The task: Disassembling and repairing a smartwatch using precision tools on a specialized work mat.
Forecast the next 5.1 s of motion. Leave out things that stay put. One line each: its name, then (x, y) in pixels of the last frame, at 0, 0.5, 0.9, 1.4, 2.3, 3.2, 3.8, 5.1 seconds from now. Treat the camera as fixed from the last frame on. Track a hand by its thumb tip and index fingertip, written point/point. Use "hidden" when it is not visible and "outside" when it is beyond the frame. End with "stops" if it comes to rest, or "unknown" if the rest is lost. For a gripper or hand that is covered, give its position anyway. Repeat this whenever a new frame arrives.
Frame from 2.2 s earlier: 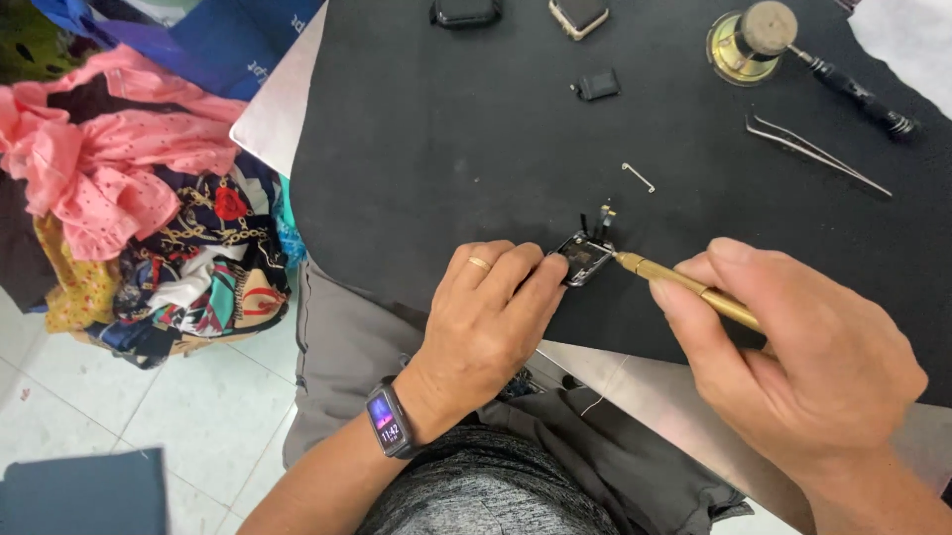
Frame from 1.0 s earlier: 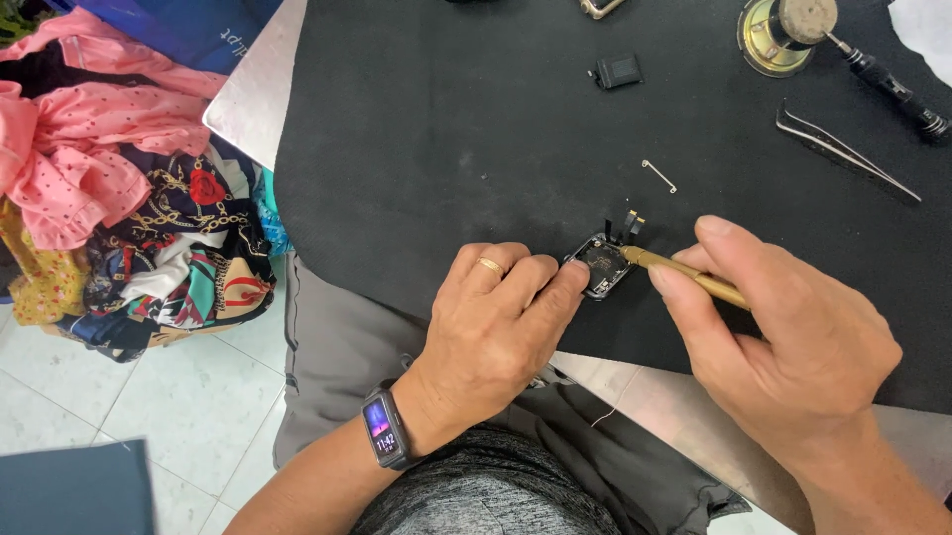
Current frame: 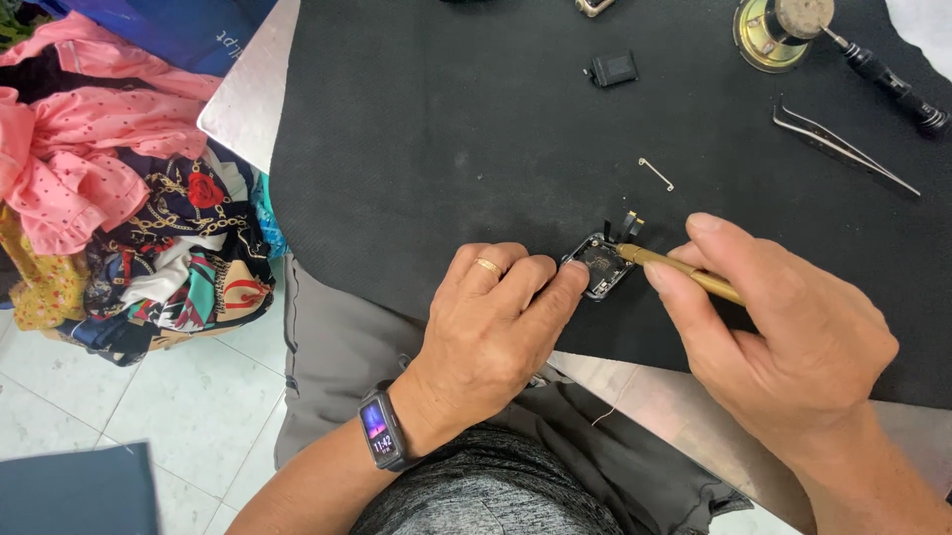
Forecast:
gold precision screwdriver: (690, 275) (691, 269) (683, 270) (680, 258) (680, 247) (681, 256) (688, 257) (681, 264)
right hand: (672, 240)/(700, 226) (664, 231)/(698, 217) (663, 231)/(674, 218) (668, 246)/(691, 182) (655, 232)/(697, 165) (665, 222)/(684, 192) (670, 222)/(695, 197) (666, 241)/(685, 216)

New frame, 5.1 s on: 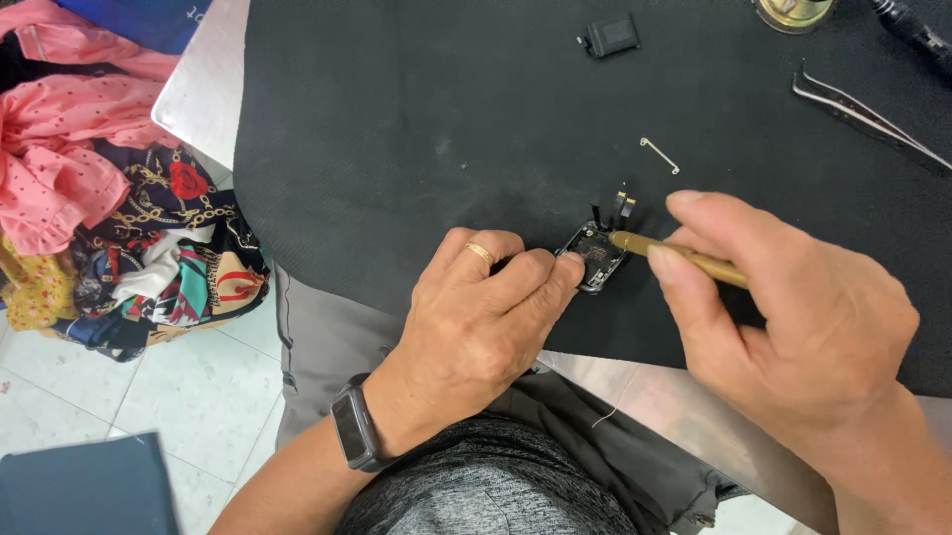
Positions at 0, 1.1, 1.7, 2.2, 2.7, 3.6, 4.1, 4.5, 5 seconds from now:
gold precision screwdriver: (687, 259) (679, 249) (690, 248) (703, 257) (808, 203) (823, 182) (814, 173) (815, 175) (807, 162)
right hand: (671, 233)/(692, 205) (681, 242)/(669, 175) (682, 221)/(689, 186) (693, 217)/(702, 197) (835, 174)/(936, 59) (864, 149)/(908, 53) (850, 152)/(887, 55) (853, 144)/(879, 60) (849, 147)/(852, 55)

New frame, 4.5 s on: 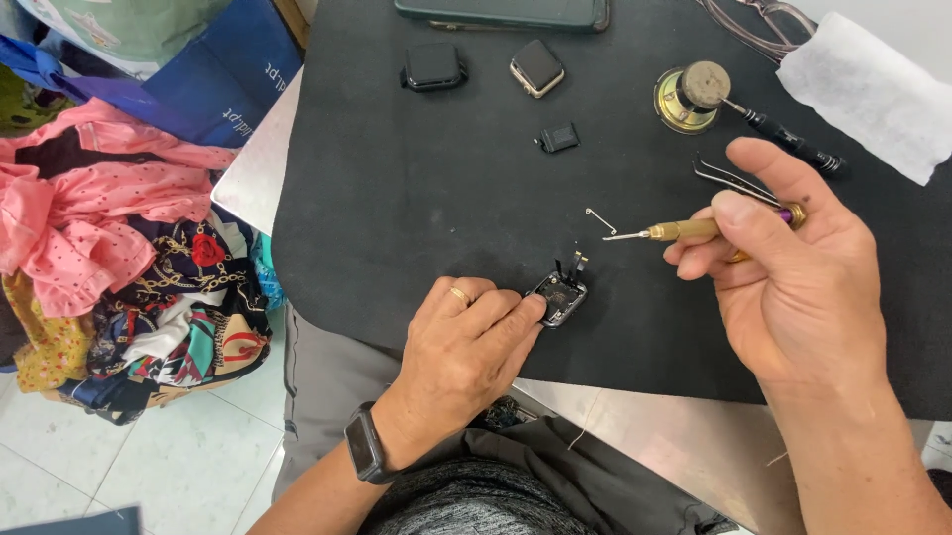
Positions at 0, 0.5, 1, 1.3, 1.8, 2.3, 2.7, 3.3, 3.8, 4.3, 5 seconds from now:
gold precision screwdriver: (701, 227) (697, 219) (701, 216) (702, 216) (752, 217) (925, 237) (931, 238) (810, 240) (711, 276) (673, 306) (631, 302)
left hand: (537, 303)/(536, 303) (536, 303)/(538, 303) (538, 305)/(537, 303) (539, 305)/(538, 303) (539, 307)/(540, 305) (534, 308)/(547, 304) (535, 306)/(550, 304) (538, 306)/(542, 306) (538, 320)/(536, 302) (519, 328)/(540, 296) (553, 324)/(549, 304)
right hand: (717, 205)/(728, 151) (717, 207)/(715, 147) (727, 194)/(709, 139) (727, 188)/(708, 140) (792, 185)/(815, 130) outside outside (866, 217)/(812, 229) (691, 278)/(762, 196) (672, 322)/(668, 268) (635, 300)/(613, 280)

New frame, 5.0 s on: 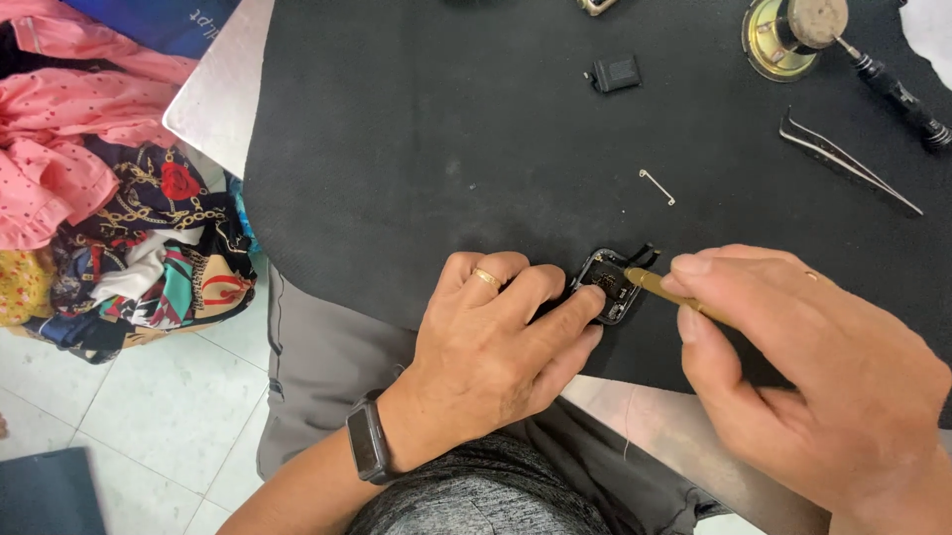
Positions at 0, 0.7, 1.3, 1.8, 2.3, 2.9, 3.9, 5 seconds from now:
gold precision screwdriver: (699, 302) (699, 299) (680, 285) (662, 239) (658, 243) (648, 237) hidden (686, 249)
right hand: (704, 299)/(680, 273) (700, 294)/(686, 257) (700, 279)/(661, 240) (630, 233)/(616, 183) (618, 256)/(607, 184) (615, 250)/(590, 177) (600, 223)/(618, 198) (699, 244)/(628, 171)

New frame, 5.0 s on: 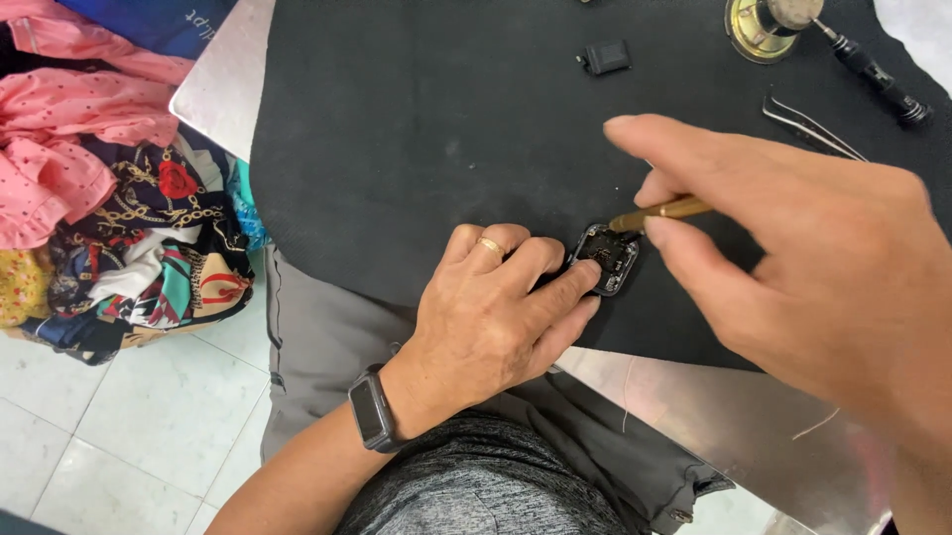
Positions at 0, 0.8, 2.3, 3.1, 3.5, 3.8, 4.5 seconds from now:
gold precision screwdriver: (672, 210) (831, 200) (837, 180) (817, 235) (840, 271) (842, 275) (836, 265)
left hand: (594, 293)/(591, 264) (595, 292)/(595, 271) (597, 298)/(589, 236) (598, 292)/(601, 236) (592, 296)/(606, 239) (599, 294)/(603, 238) (596, 292)/(594, 231)
right hand: (685, 206)/(617, 137) (861, 195)/(934, 76) (876, 174)/(920, 70) (835, 244)/(926, 104) (867, 267)/outside (893, 263)/(864, 230) (892, 246)/(847, 232)

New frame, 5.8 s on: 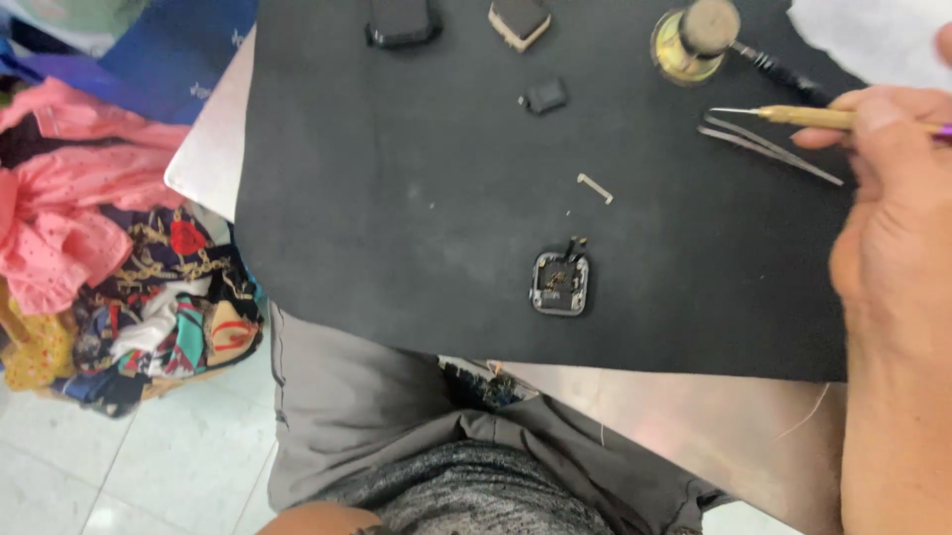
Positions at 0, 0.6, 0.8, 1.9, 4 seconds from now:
gold precision screwdriver: (836, 119) (890, 19) outside (817, 12) hidden
left hand: (604, 342)/(576, 334) outside outside outside/(708, 4) (558, 304)/(541, 224)
right hand: (876, 100)/(929, 47) (910, 10)/outside outside outside (899, 353)/outside

